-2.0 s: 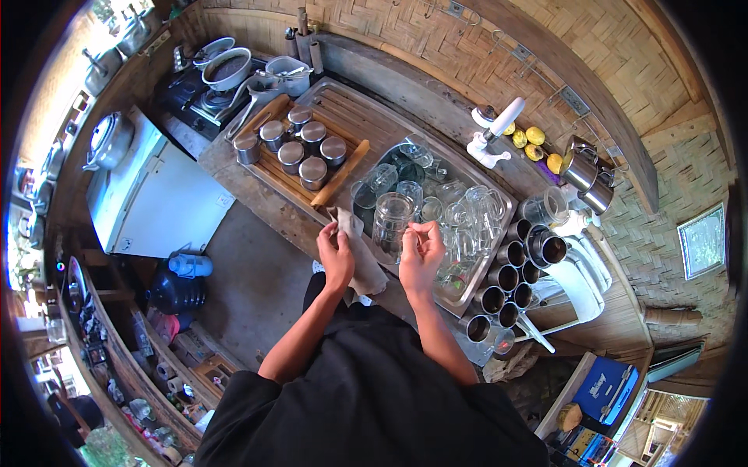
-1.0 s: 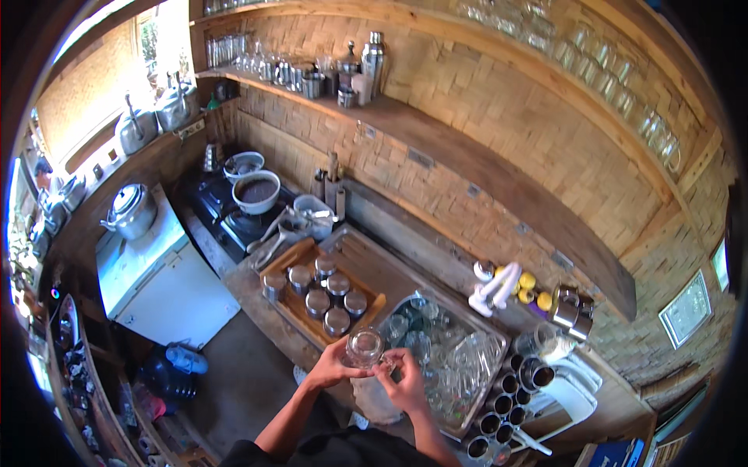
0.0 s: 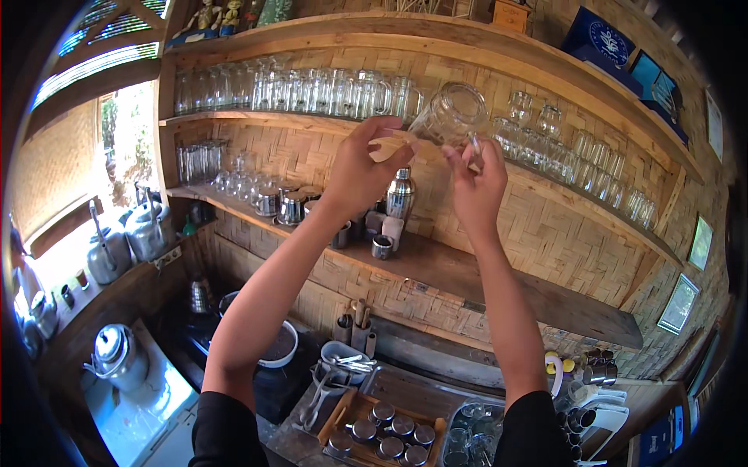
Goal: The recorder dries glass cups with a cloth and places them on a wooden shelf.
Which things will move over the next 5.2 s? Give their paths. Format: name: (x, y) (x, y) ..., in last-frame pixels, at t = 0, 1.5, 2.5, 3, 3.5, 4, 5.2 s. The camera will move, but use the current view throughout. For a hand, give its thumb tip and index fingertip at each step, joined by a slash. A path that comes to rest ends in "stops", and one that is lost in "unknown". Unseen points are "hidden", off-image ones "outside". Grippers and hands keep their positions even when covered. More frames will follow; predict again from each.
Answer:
clear glass mug with handle: (449, 114) (402, 98) (397, 99) (398, 97) (396, 99) (396, 99) hidden
left hand: (411, 149)/(396, 127) (386, 107)/(377, 99) (393, 111)/(374, 105) (393, 112)/(372, 107) (380, 147)/(369, 123) (374, 231)/(375, 199) outside
right hand: (448, 152)/(461, 152) (413, 100)/(425, 101) (400, 104)/(416, 102) (401, 117)/(423, 95) (409, 115)/(428, 95) (426, 170)/(441, 149) outside

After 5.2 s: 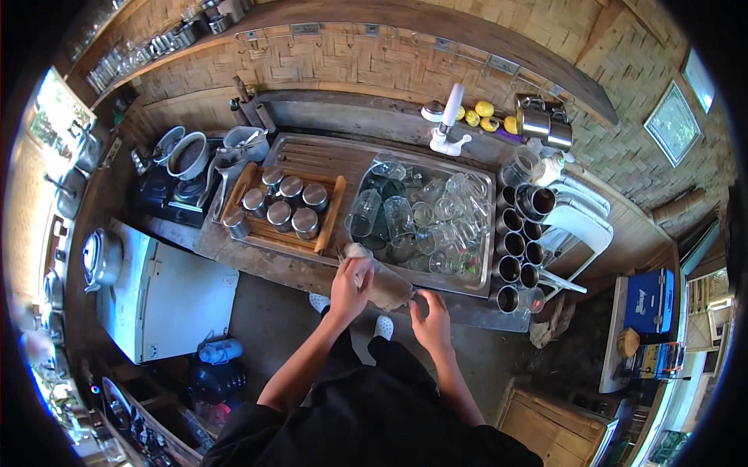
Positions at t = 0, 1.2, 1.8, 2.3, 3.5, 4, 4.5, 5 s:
beige drying cloth: (383, 281) (380, 283) (380, 283) (380, 283) (380, 283) (366, 271) (396, 269) (399, 274)
clear glass mug with handle: (429, 239) (429, 239) (439, 232) (443, 204) (372, 249) (314, 274) (325, 277) (346, 279)
left hand: (372, 273)/(370, 266) (375, 278)/(379, 268) (374, 278)/(378, 269) (374, 278)/(377, 269) (357, 263)/(363, 257) (304, 274)/(317, 271) (310, 273)/(330, 271) (328, 271)/(348, 268)
right hand: (412, 304)/(419, 292) (432, 244)/(441, 228) (454, 238)/(453, 228) (453, 223)/(456, 214) (391, 253)/(391, 252) (362, 287)/(361, 265) (410, 265)/(390, 259) (411, 273)/(396, 270)

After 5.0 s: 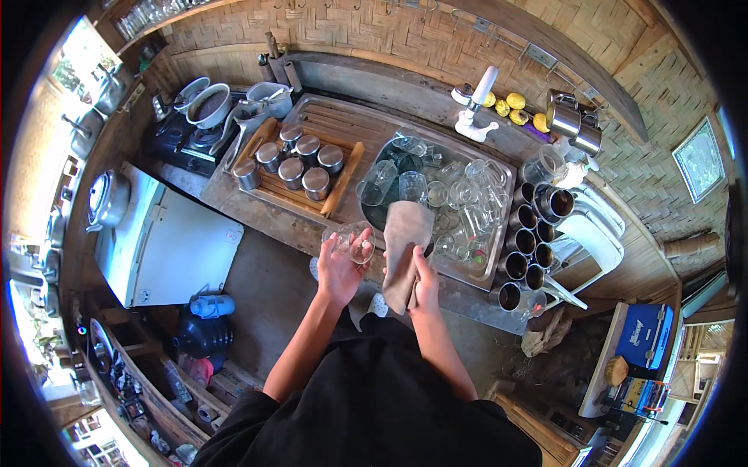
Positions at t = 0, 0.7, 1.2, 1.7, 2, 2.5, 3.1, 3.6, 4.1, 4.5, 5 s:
beige drying cloth: (404, 251) (377, 272) (403, 280) (376, 281) (398, 281) (377, 267) (393, 269) (378, 251) (405, 273) (380, 269) (398, 280)
clear glass mug with handle: (348, 242) (369, 236) (389, 231) (396, 232) (393, 232) (382, 217) (363, 217) (373, 225) (371, 231) (368, 240) (363, 242)
left hand: (332, 234)/(354, 235) (367, 235)/(376, 233) (391, 227)/(400, 218) (410, 243)/(400, 219) (396, 238)/(401, 219) (388, 214)/(391, 209) (365, 211)/(373, 212) (374, 215)/(386, 225) (368, 225)/(385, 228) (350, 216)/(370, 220) (360, 224)/(362, 209)
right hand: (418, 251)/(403, 245) (365, 287)/(366, 249) (398, 275)/(392, 274) (381, 269)/(376, 257) (406, 273)/(397, 271) (367, 281)/(366, 268) (397, 283)/(385, 279) (386, 280)/(377, 247) (401, 259)/(390, 256) (376, 288)/(374, 269) (408, 271)/(383, 277)

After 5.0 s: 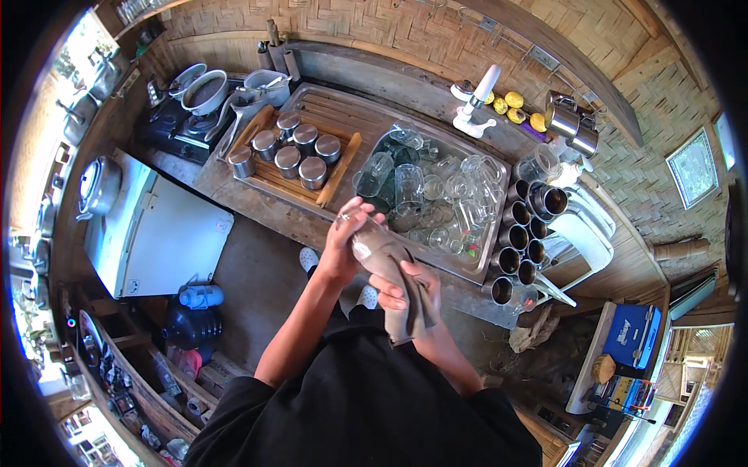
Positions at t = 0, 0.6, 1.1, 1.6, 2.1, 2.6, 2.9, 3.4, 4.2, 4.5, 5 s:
beige drying cloth: (395, 271) (354, 276) (357, 290) (403, 253) (351, 276) (381, 274) (373, 270) (389, 287) (405, 236) (386, 224) (399, 211)
clear glass mug with handle: (360, 231) (353, 235) (358, 240) (327, 236) (348, 241) (336, 229) (351, 232) (371, 234) (388, 232) (384, 224) (394, 228)
left hand: (358, 213)/(360, 199) (354, 209)/(359, 217) (366, 223)/(354, 220) (311, 212)/(321, 215) (351, 223)/(345, 221) (339, 210)/(332, 207) (353, 213)/(342, 206) (370, 217)/(365, 203) (382, 195)/(399, 215) (391, 205)/(405, 215) (395, 194)/(398, 207)
right hand: (407, 261)/(382, 267) (373, 285)/(362, 251) (366, 276)/(356, 241) (398, 260)/(391, 251) (358, 282)/(348, 249) (390, 261)/(381, 272) (365, 279)/(363, 280) (396, 248)/(383, 253) (402, 239)/(422, 216) (392, 231)/(405, 200) (393, 231)/(418, 204)

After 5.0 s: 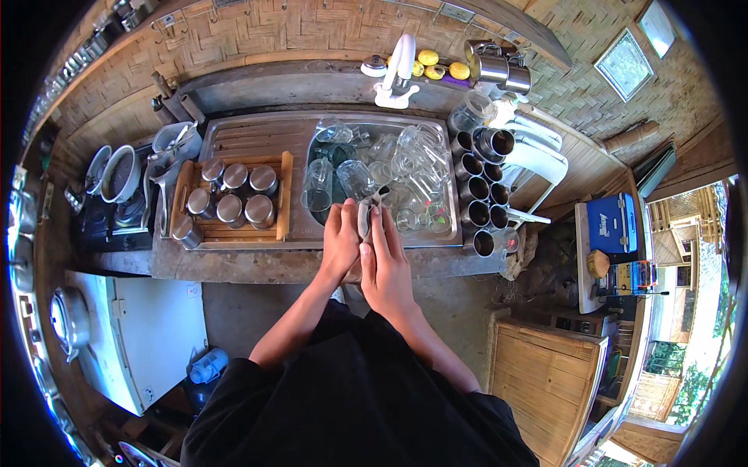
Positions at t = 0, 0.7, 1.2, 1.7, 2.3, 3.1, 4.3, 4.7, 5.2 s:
beige drying cloth: (366, 222) (379, 259) (396, 268) (401, 266) (386, 233) (393, 265) (385, 264) (403, 273) (400, 277)
clear glass mug with handle: (366, 237) (377, 241) (392, 256) (395, 262) (387, 246) (382, 254) (379, 261) (378, 257) (366, 242)
left hand: (352, 203)/(359, 212) (384, 231)/(371, 224) (404, 258)/(392, 236) (373, 257)/(388, 230) (378, 236)/(382, 219) (375, 252)/(376, 221) (399, 311)/(385, 219) (398, 288)/(373, 221) (328, 218)/(360, 215)
right hand: (369, 243)/(382, 207) (408, 229)/(391, 213) (405, 233)/(394, 225) (425, 226)/(417, 245) (393, 238)/(402, 224) (424, 232)/(400, 232) (400, 229)/(393, 225) (426, 221)/(387, 224) (443, 235)/(415, 229)

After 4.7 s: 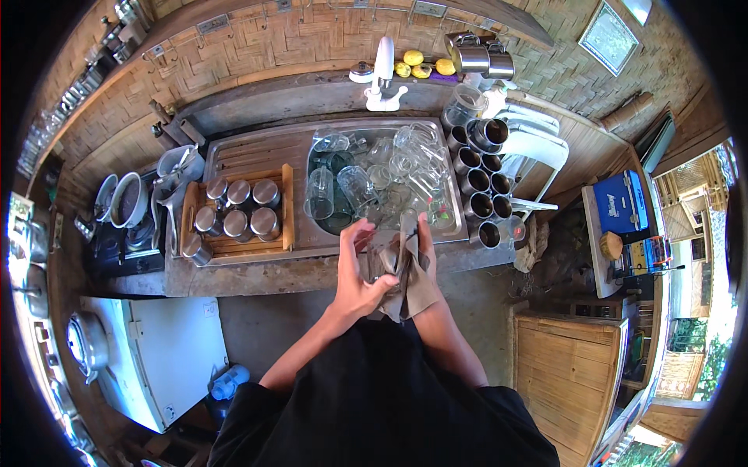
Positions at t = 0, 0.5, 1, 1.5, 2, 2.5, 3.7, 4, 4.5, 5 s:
beige drying cloth: (408, 271) (405, 274) (363, 244) (370, 236) (396, 245) (374, 242) (412, 216) (358, 242) (366, 253) (365, 239)
clear glass mug with handle: (381, 257) (369, 243) (367, 244) (364, 244) (386, 262) (369, 245) (373, 233) (364, 246) stops
left hand: (402, 284)/(372, 222) (329, 223)/(361, 218) (341, 225)/(371, 221) (395, 256)/(350, 204) (409, 289)/(391, 231) (401, 276)/(365, 208) (358, 229)/(367, 243) (349, 233)/(358, 236) (357, 247)/(358, 253) (362, 241)/(361, 245)
right hand: (426, 217)/(388, 224) (443, 229)/(416, 227) (366, 244)/(361, 224) (385, 220)/(378, 197) (420, 207)/(396, 212) (396, 212)/(381, 209) (422, 195)/(414, 185) (363, 247)/(368, 205) (360, 267)/(366, 215) (359, 262)/(374, 210)

